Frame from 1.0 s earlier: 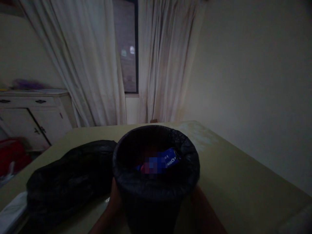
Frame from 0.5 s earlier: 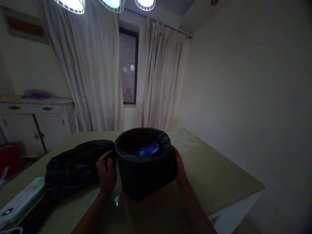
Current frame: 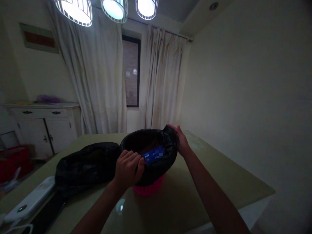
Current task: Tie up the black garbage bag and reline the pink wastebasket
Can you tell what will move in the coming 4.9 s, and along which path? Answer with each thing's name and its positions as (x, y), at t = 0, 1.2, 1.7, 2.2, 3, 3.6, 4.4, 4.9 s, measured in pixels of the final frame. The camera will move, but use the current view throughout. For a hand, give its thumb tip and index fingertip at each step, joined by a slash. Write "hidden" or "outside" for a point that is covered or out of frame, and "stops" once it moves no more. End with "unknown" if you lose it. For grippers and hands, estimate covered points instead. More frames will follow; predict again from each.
black garbage bag with trash: (150, 156) (153, 136) (170, 148) (158, 141) (156, 142) (146, 147) (145, 147) (145, 144)
left hand: (142, 157)/(141, 166) (129, 157)/(135, 150) (153, 125)/(153, 128) (145, 131)/(151, 130) (128, 122)/(136, 134) (138, 124)/(142, 128) (141, 126)/(139, 135) (123, 133)/(121, 139)
right hand: (174, 127)/(167, 125) (188, 104)/(182, 100) unknown

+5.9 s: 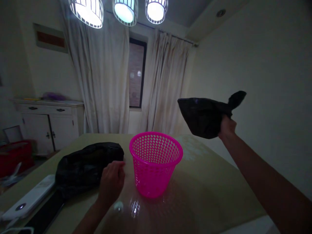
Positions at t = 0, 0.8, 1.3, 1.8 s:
black garbage bag with trash: (206, 117) (201, 169) (208, 171) (208, 171)
empty black garbage bag: (87, 167) (109, 129) (161, 121) (154, 142)
left hand: (121, 170)/(125, 166) (109, 113)/(107, 113) (178, 92)/(171, 111) (180, 142)/(178, 145)
right hand: (220, 113)/(219, 115) (203, 168)/(205, 162) (168, 140)/(166, 136) (171, 130)/(169, 132)

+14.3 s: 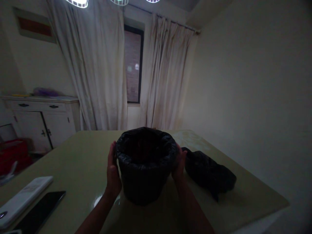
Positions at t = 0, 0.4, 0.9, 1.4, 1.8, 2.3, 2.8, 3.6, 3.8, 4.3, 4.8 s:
black garbage bag with trash: (209, 172) (209, 172) (209, 172) (209, 172) (209, 172) (209, 172) (209, 172) (212, 156) (214, 134) (169, 124) (153, 156)
empty black garbage bag: (145, 164) (148, 174) (149, 164) (128, 134) (129, 137) (96, 120) (79, 159) (71, 177) stops
left hand: (114, 164)/(114, 144) (125, 149)/(131, 146) (130, 120)/(136, 125) (34, 85)/(75, 95) (116, 119)/(112, 119) (84, 120)/(85, 118) (96, 133)/(95, 130) (135, 154)/(141, 153) (116, 163)/(121, 152) (108, 149)/(114, 145) (143, 145)/(140, 140)

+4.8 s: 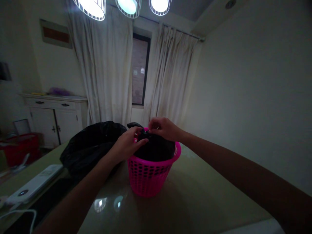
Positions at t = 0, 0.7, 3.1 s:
black garbage bag with trash: (155, 147) (155, 148) (146, 155)
left hand: (147, 139)/(144, 135) (145, 136)/(143, 133) (111, 161)/(112, 158)
right hand: (149, 133)/(150, 131) (161, 139)/(155, 138) (186, 152)/(181, 147)

